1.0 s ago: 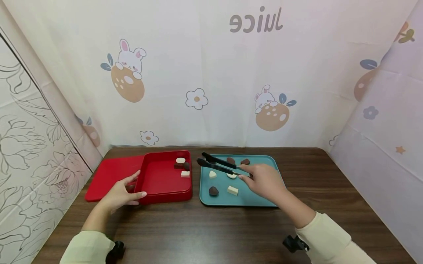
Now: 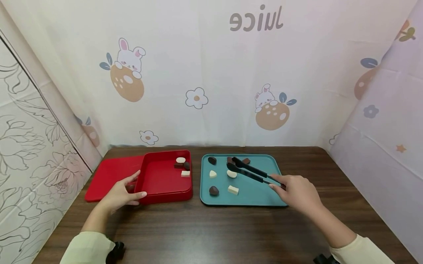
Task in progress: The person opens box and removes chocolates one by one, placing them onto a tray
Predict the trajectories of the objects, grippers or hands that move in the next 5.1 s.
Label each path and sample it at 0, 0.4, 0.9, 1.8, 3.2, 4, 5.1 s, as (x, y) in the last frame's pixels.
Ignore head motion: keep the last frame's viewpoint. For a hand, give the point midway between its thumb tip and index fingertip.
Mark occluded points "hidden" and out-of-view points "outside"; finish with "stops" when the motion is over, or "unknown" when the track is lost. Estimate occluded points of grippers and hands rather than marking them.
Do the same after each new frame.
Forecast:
black-tipped metal tongs: (258, 175) (268, 180) (272, 185) (273, 182) (233, 179) (204, 172) (191, 167)
brown heart-shaped chocolate: (233, 164) (243, 167) (250, 172) (251, 171) (249, 174) stops
right hand: (277, 182) (286, 188) (290, 194) (292, 192) (250, 186) (221, 173) (206, 165)

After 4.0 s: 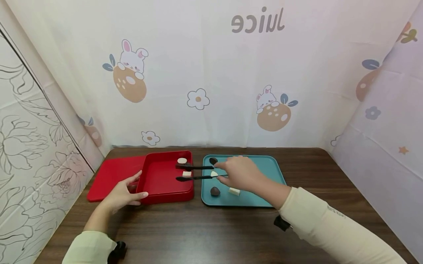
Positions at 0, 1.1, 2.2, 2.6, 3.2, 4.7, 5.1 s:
black-tipped metal tongs: (205, 172) (192, 167) (188, 170) (189, 171) (190, 171) (191, 174) (191, 175)
white rectangular chocolate: (187, 174) hidden hidden hidden hidden (180, 177) (177, 178)
right hand: (222, 174) (208, 166) (201, 170) (204, 170) (205, 171) (208, 177) (210, 179)

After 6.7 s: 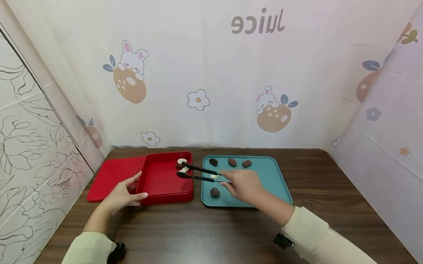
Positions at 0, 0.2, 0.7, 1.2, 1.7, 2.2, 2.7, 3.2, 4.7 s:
black-tipped metal tongs: (208, 175) (215, 175) (230, 177) (248, 183) (263, 190) (276, 203) (282, 207) (283, 208) (243, 187)
white rectangular chocolate: (184, 170) (190, 169) (205, 167) (222, 170) (238, 175) (252, 186) (256, 190) (257, 190) (252, 192)
right hand: (226, 180) (233, 182) (248, 185) (266, 192) (282, 200) (298, 214) (303, 220) (303, 221) (262, 194)

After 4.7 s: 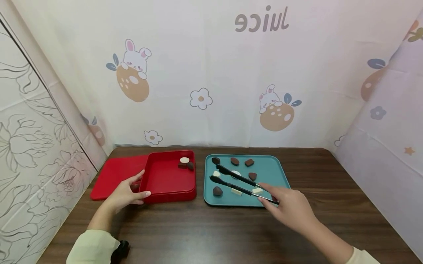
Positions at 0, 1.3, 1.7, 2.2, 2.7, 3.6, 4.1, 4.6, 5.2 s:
black-tipped metal tongs: (246, 186) (203, 161) (200, 159) (197, 159) (198, 159) (194, 165) (195, 164) (197, 163) (206, 164)
right hand: (266, 193) (217, 163) (213, 161) (211, 159) (212, 158) (210, 165) (210, 165) (213, 163) (223, 165)

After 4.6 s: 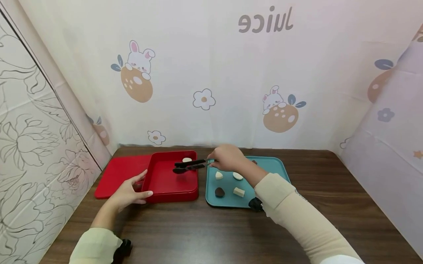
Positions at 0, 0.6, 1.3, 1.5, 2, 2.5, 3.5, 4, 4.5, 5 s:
black-tipped metal tongs: (199, 164) (208, 165) (225, 167) (235, 169) (254, 174) (281, 179) (293, 178) (292, 177) (292, 176) (282, 173)
dark rectangular chocolate: (178, 168) (184, 167) (195, 164) (205, 164) (224, 164) (252, 162) (271, 161) (272, 162) stops
right hand: (215, 164) (225, 166) (247, 171) (255, 175) (275, 183) (301, 189) (312, 189) (311, 187) (311, 186) (302, 184)

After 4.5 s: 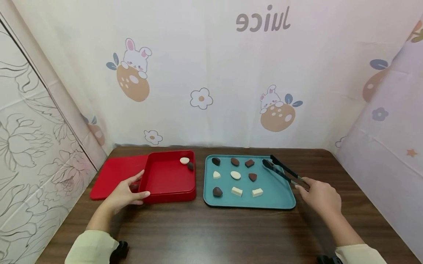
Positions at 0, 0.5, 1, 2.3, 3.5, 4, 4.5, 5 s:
black-tipped metal tongs: (289, 175) (279, 172) (265, 173) (217, 168) (197, 155) stops
right hand: (308, 185) (299, 183) (283, 184) (233, 172) (215, 157) (211, 160) stops

